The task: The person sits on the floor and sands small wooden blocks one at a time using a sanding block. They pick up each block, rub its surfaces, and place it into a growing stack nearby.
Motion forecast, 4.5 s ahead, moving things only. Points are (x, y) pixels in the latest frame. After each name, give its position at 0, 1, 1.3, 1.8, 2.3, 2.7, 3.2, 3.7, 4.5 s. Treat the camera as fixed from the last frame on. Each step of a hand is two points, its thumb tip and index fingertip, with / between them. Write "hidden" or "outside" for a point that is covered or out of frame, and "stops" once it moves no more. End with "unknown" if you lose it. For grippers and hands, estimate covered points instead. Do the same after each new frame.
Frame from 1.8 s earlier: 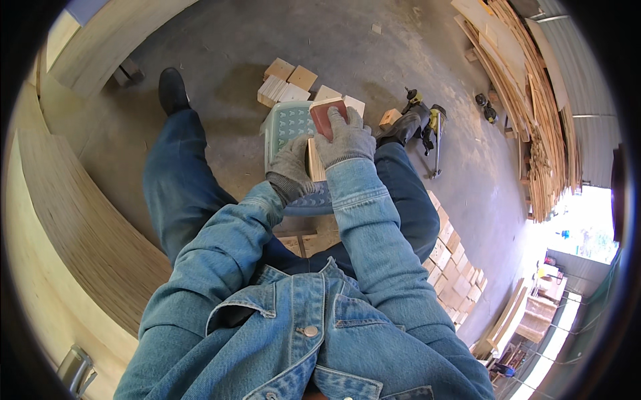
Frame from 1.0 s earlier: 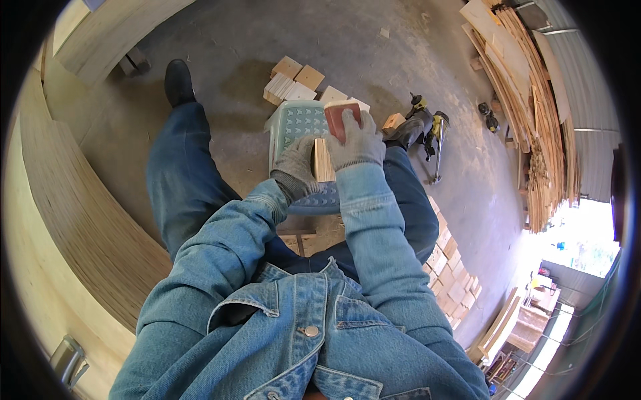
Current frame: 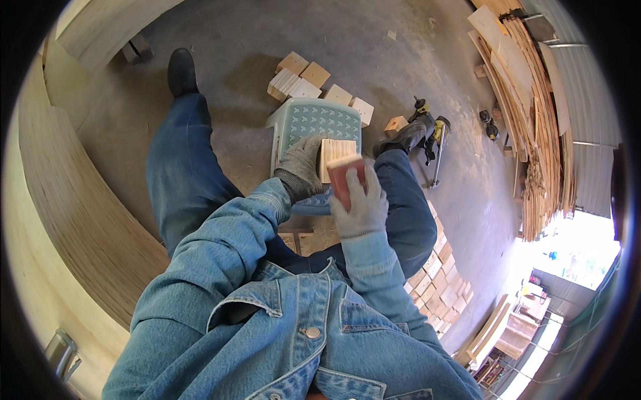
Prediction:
red sanding block: (348, 180) (336, 183) (337, 113) (352, 181) (361, 167) (360, 157) (358, 205) (361, 142) (363, 197)
layered wooden block: (337, 157) (334, 155) (323, 161) (333, 160) (334, 161) (334, 161) (338, 162) (337, 162) (340, 173)
right hand: (335, 201)/(352, 170) (329, 205)/(339, 174) (327, 138)/(341, 110) (341, 203)/(356, 173) (347, 188)/(366, 159) (349, 174)/(369, 146) (361, 199)/(360, 183) (362, 141)/(362, 129) (359, 197)/(364, 178)

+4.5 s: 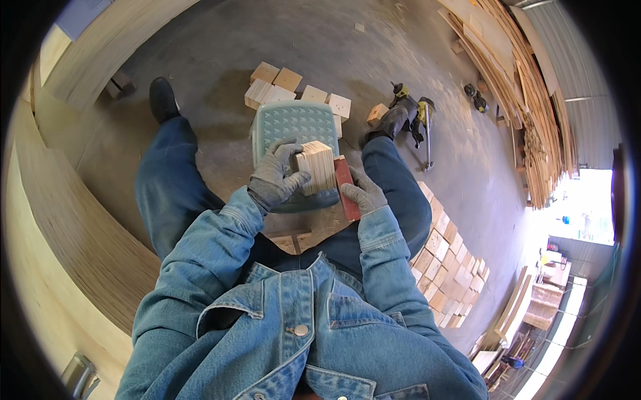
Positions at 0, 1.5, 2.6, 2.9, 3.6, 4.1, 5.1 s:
red sanding block: (347, 187) (328, 149) (325, 134) (329, 184) (338, 178) (316, 113) (319, 175)
layered wooden block: (317, 167) (306, 157) (309, 157) (317, 153) (318, 155) (309, 158) (318, 147)
left hand: (308, 185)/(297, 147) (312, 177)/(300, 139) stops
right hand: (341, 187)/(345, 168) (319, 169)/(330, 138) (316, 157)/(327, 125) (322, 205)/(329, 172) (329, 199)/(336, 168) (309, 133)/(316, 105) (310, 195)/(314, 163)

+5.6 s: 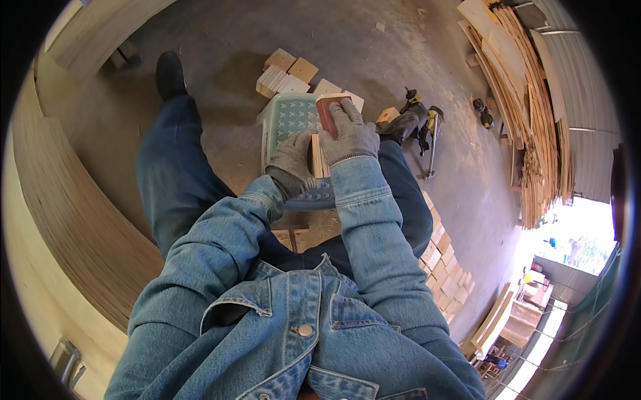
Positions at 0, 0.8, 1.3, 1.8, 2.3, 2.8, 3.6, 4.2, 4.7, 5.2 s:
red sanding block: (335, 114) (347, 117) (350, 193) (350, 134) (346, 148) (329, 185) (334, 185) (360, 115) (354, 161) (357, 147)
layered wooden block: (320, 156) (326, 156) (331, 156) (328, 157) (323, 157) (330, 150) (332, 151) (331, 157) (327, 156) (328, 143)
left hand: (324, 173)/(313, 134) (323, 174)/(314, 134) (320, 177)/(312, 136) (322, 177)/(313, 134) (326, 179)/(316, 135) (324, 174)/(314, 136) (323, 177)/(315, 135) (321, 176)/(314, 135) (322, 170)/(303, 141) (311, 159)/(308, 141)
right hand: (324, 137)/(335, 107) (337, 140)/(348, 111) (338, 216)/(348, 188) (340, 154)/(352, 125) (337, 170)/(345, 141) (320, 211)/(326, 180) (325, 211)/(331, 180) (349, 132)/(362, 108) (345, 168)/(357, 149) (346, 162)/(362, 137)

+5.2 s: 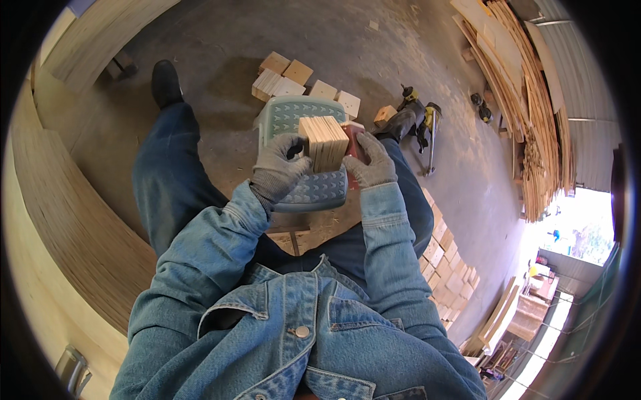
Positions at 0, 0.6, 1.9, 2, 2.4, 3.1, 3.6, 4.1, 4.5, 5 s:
red sanding block: (354, 146) (359, 179) (327, 166) (324, 133) (332, 182) (340, 142) (348, 146) (354, 183) (353, 151) (368, 169)
layered wooden block: (324, 143) (325, 161) (316, 149) (313, 165) (326, 154) (319, 163) (323, 163) (329, 161) (326, 162) (318, 148)
left hand: (308, 159)/(304, 142) (315, 188)/(302, 135) (325, 182)/(315, 143) (325, 180)/(315, 143) (326, 181)/(314, 144) (323, 180)/(314, 143) (326, 182)/(314, 143) (321, 183)/(314, 142) (320, 182)/(312, 143) (323, 173)/(306, 133)
right hand: (343, 161)/(358, 135) (351, 190)/(368, 167) (320, 189)/(324, 161) (316, 157)/(324, 128) (322, 207)/(330, 178) (328, 165)/(338, 136) (337, 168)/(347, 141) (341, 206)/(353, 178) (343, 172)/(355, 145) (359, 171)/(378, 160)

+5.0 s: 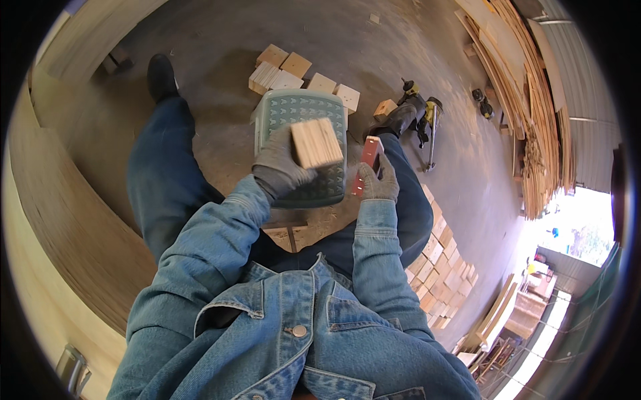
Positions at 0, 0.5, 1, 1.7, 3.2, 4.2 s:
red sanding block: (368, 165) (331, 162) (305, 156) (317, 158) (319, 172) (319, 172)
layered wooden block: (317, 143) (292, 123) (268, 115) (287, 144) (430, 251) (400, 218)
left hand: (322, 169)/(304, 128) (301, 147)/(275, 111) (261, 122)/(248, 108) (264, 144)/(257, 115) (408, 239)/(441, 239) (253, 144)/(249, 111)
right hand: (358, 167)/(378, 155) (322, 174)/(342, 152) (303, 179)/(320, 152) (321, 178)/(353, 146) (421, 245)/(418, 235) (385, 223)/(381, 219)

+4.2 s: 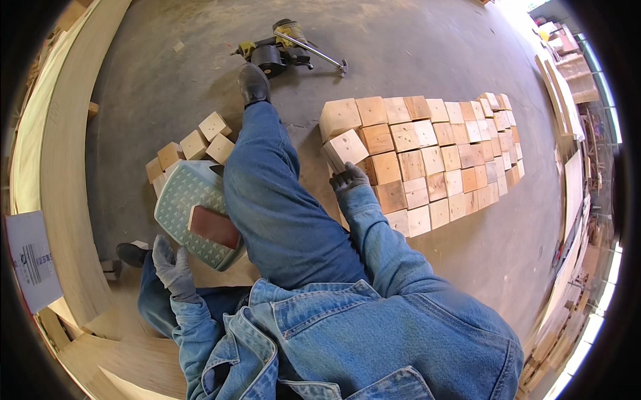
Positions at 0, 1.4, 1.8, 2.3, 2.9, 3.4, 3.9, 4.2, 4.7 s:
layered wooden block: (220, 149) (220, 149) (220, 149) (220, 149) (220, 149) (226, 148) (230, 148) (235, 147) (248, 144)
left hand: (180, 249)/(159, 237) (192, 244)/(174, 230) (198, 242)/(179, 229) (189, 244)/(169, 234) (167, 249)/(151, 241) (175, 252)/(167, 241) (177, 249)/(172, 239) (175, 248)/(171, 238) (171, 249)/(161, 237)
right hand: (347, 163)/(343, 162) (345, 159)/(346, 161) (337, 163)/(342, 166) (353, 109)/(356, 102) (220, 140)/(228, 104) (231, 160)/(238, 130) (236, 160)/(242, 133) (243, 159)/(244, 133) (252, 155)/(268, 138)

